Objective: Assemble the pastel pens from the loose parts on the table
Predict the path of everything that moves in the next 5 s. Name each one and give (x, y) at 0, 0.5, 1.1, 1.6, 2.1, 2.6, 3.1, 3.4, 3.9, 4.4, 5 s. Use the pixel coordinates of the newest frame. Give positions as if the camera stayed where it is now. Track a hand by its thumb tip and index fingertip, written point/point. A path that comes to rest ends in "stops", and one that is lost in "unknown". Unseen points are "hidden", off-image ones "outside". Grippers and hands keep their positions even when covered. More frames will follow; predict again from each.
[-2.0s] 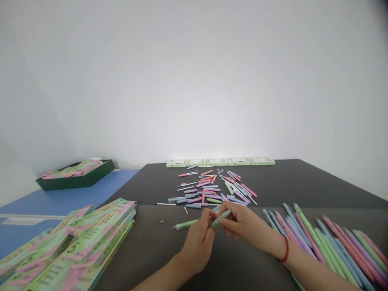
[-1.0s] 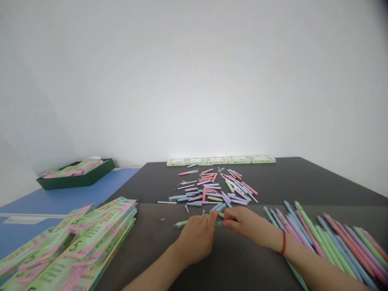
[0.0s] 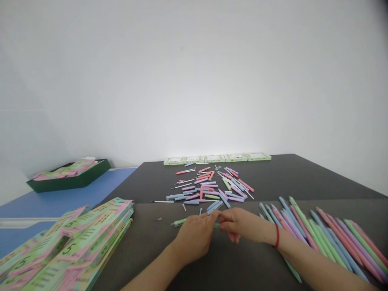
teal pen: (216, 226) (214, 208) (203, 226) (201, 224) (202, 224) (208, 218) (200, 221) (203, 226) (232, 218) (268, 216) (276, 219)
left hand: (210, 231)/(220, 217) (190, 192)/(198, 190) (190, 198)/(190, 214) (186, 196)/(185, 214) (185, 195)/(185, 214) (192, 195)/(203, 211) (193, 200)/(195, 218) (194, 200)/(198, 224) (218, 217)/(219, 212) (226, 237)/(228, 220) (225, 240)/(229, 223)
right hand: (220, 228)/(225, 233) (214, 214)/(215, 225) (206, 238)/(209, 241) (205, 229)/(209, 246) (206, 234)/(207, 246) (208, 238)/(209, 242) (206, 236)/(206, 244) (212, 243)/(211, 253) (243, 236)/(245, 241) (270, 227)/(268, 217) (278, 230)/(265, 212)

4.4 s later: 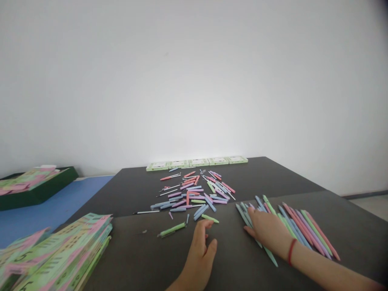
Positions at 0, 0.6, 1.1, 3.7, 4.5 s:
bunch of assembled pastel pens: (290, 226) (287, 224) (288, 230) (274, 201) (274, 201)
blue pen barrel: (201, 213) (201, 213) (201, 213) (208, 229) (210, 227)
green pen tip section: (210, 218) (210, 218) (210, 218) (217, 239) (217, 240)
blue pen tip section: (199, 210) (199, 210) (199, 210) (207, 221) (207, 223)
left hand: (213, 241)/(215, 225) (213, 245)/(216, 228) (244, 270)/(240, 226) unknown
right hand: (250, 226)/(248, 217) (256, 228)/(245, 212) (299, 212)/(302, 206) (202, 225)/(197, 207) (216, 248)/(205, 224)

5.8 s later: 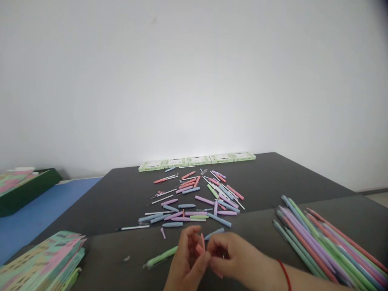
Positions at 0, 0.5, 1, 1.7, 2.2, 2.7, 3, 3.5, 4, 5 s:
blue pen barrel: hidden (224, 246) (224, 246) (224, 246) (224, 246) (224, 246) (224, 246) (225, 247) (221, 239) (225, 268)
coral pen tip section: (200, 251) (205, 257) (209, 263) (200, 256) (194, 251) stops
white ink refill: (238, 202) (238, 202) (235, 201) (232, 262) (227, 276) outside outside outside stops
right hand: (204, 259)/(210, 269) (238, 201)/(239, 200) (244, 209)/(244, 212) (249, 287)/(247, 283) (256, 217)/(257, 217) (260, 197)/(260, 193) (256, 201)/(258, 198) (238, 203)/(240, 200) (238, 206)/(239, 206) (240, 271)/(237, 280)

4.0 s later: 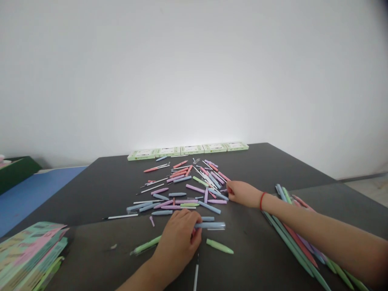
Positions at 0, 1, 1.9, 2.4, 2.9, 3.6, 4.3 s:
blue pen barrel: (210, 226) (212, 252) (210, 245) (213, 249) (214, 250) (218, 258) (215, 231)
left hand: (198, 230)/(203, 230) (212, 259)/(219, 254) (211, 244)/(216, 244) (217, 250)/(219, 250) (211, 256)/(220, 250) (217, 265)/(226, 260) (210, 235)/(209, 229)
right hand: (228, 195)/(229, 194) (226, 255)/(223, 263) (236, 213)/(234, 217) (222, 190)/(224, 190) (223, 194)/(226, 192) (227, 193)/(225, 196) (222, 230)/(221, 235)

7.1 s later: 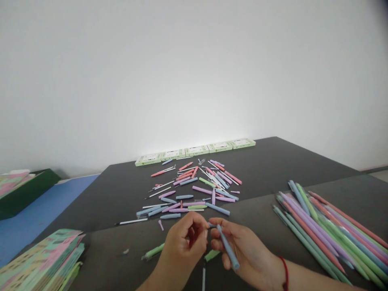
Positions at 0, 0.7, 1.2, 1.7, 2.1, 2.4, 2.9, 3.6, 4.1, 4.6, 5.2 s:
blue pen barrel: (228, 247) (229, 246) (226, 239) (219, 244) (218, 244) (220, 251) (219, 246) (218, 246) (219, 246) (218, 244) (215, 240)
left hand: (206, 232)/(208, 234) (219, 252)/(227, 258) (209, 261)/(217, 268) (209, 260)/(216, 270) (208, 258)/(214, 263) (221, 258)/(228, 250) (223, 250)/(233, 256) (222, 247)/(230, 255) (222, 247)/(231, 253) (221, 248)/(230, 253) (219, 240)/(227, 246)
right hand: (215, 221)/(211, 220) (221, 222)/(217, 225) (222, 217)/(218, 219) (217, 226)/(214, 232) (216, 228)/(212, 230) (214, 230)/(209, 235) (210, 199)/(207, 200) (209, 198)/(206, 196) (199, 201)/(200, 196) unknown

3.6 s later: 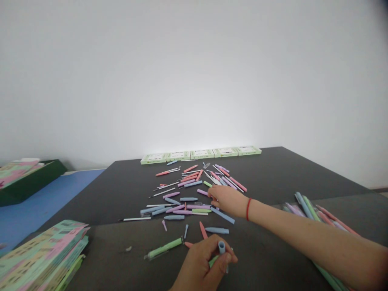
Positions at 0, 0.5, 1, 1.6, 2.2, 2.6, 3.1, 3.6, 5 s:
blue pen barrel: (223, 252) (224, 252) (223, 250) (220, 245) (219, 238) (215, 237) (204, 234) (188, 240) (201, 257)
small blue clicker piece: hidden hidden hidden (205, 211) (219, 225) (218, 231) hidden hidden hidden
left hand: (227, 254)/(235, 262) (227, 254)/(235, 260) (226, 255)/(235, 261) (225, 246)/(232, 253) (225, 245)/(225, 256) (220, 238)/(221, 253) (210, 235)/(216, 246) (195, 244)/(200, 254) (203, 259)/(215, 262)
right hand: (213, 202)/(210, 200) (203, 204)/(203, 200) unknown

